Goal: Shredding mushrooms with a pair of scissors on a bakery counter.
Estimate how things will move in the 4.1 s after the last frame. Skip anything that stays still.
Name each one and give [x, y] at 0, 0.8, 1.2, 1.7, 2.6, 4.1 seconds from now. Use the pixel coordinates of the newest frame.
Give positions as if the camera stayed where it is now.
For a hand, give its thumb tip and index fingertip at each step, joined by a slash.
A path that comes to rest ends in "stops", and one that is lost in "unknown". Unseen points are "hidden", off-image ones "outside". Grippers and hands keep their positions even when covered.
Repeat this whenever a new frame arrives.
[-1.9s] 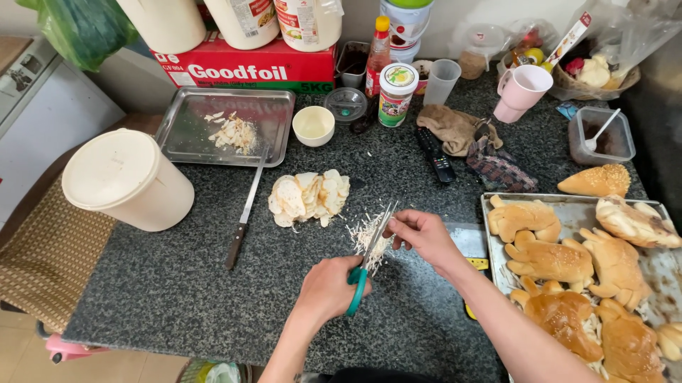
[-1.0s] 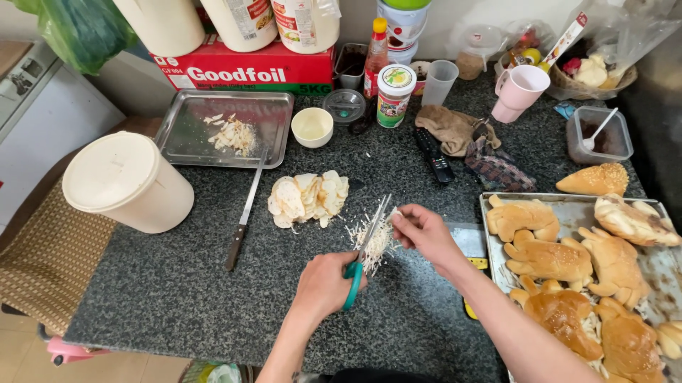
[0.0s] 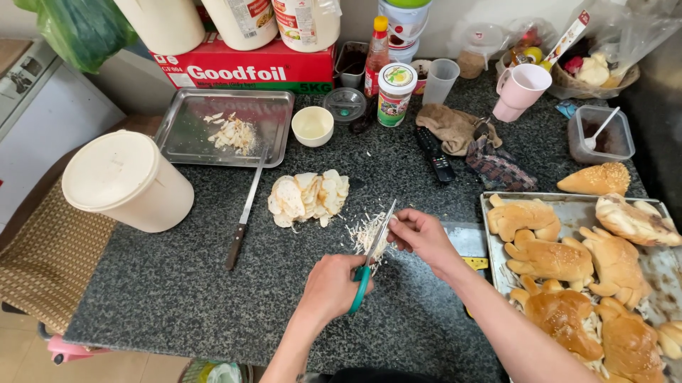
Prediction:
teal-handled scissors: [367, 263] [366, 263] [367, 264] [365, 263] [362, 257] [340, 260]
small white mushroom slice: [390, 221] [389, 222] [389, 222] [388, 224] [393, 241] [406, 297]
left hand: [366, 285]/[368, 271] [366, 287]/[366, 280] [367, 287]/[369, 272] [367, 287]/[363, 266] [363, 277]/[361, 254] [347, 276]/[336, 252]
right hand: [392, 224]/[388, 228] [392, 225]/[386, 226] [392, 225]/[387, 228] [391, 225]/[386, 226] [395, 247]/[391, 244] [417, 168]/[429, 140]

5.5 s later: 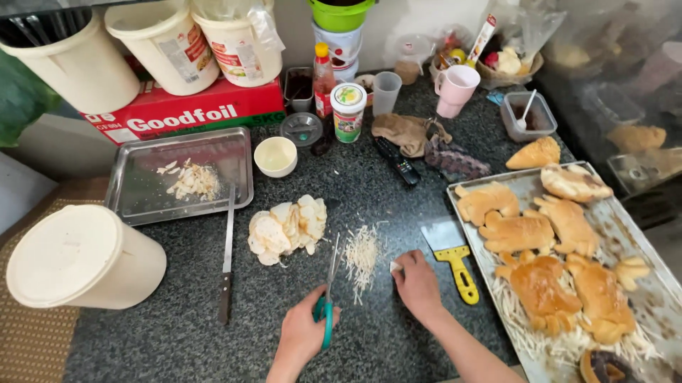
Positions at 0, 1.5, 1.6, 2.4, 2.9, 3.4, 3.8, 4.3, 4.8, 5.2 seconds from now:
teal-handled scissors: [327, 297] [381, 265] [384, 264] [381, 260] [373, 269] [367, 273] [374, 274] stops
small white mushroom slice: [395, 266] [408, 232] [408, 228] [401, 224] [388, 234] [386, 236] [391, 235] stops
left hand: [336, 315]/[324, 292] [384, 286]/[375, 265] [390, 282]/[380, 264] [387, 278]/[381, 261] [373, 294]/[375, 272] [372, 295]/[369, 277] [379, 295]/[373, 271] [380, 295]/[378, 276] stops
right hand: [397, 274]/[397, 265] [406, 235]/[400, 233] [408, 233]/[402, 230] [399, 229]/[395, 229] [388, 236]/[383, 238] [387, 240]/[383, 237] [394, 236]/[389, 237] [393, 238]/[388, 241] [392, 239]/[389, 244] [396, 235]/[392, 235]

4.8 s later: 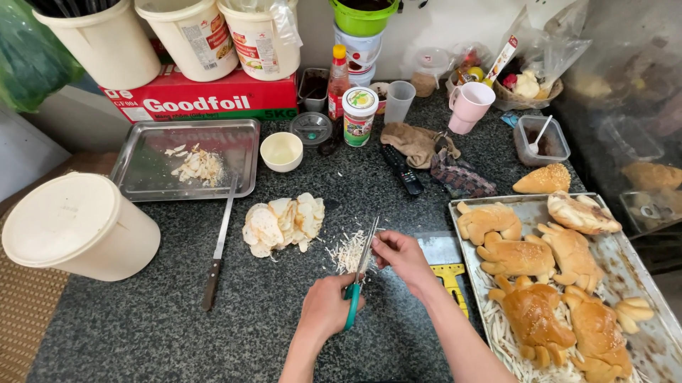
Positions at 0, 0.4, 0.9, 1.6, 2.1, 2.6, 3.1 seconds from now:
teal-handled scissors: [356, 280] [355, 279] [358, 282] [355, 277] [357, 279] [356, 274] [345, 267]
small white mushroom slice: [373, 242] [374, 236] [375, 241] [377, 232] [374, 238] [374, 233] [391, 216]
left hand: [357, 303]/[361, 282] [358, 301]/[356, 283] [361, 305]/[360, 284] [358, 298]/[355, 278] [359, 301]/[360, 289] [358, 297]/[359, 277] [347, 288]/[346, 270]
right hand: [374, 243]/[371, 248] [377, 238]/[374, 239] [377, 244]/[373, 246] [381, 237]/[379, 236] [375, 243]/[371, 242] [375, 235]/[372, 236] [395, 221]/[393, 220]

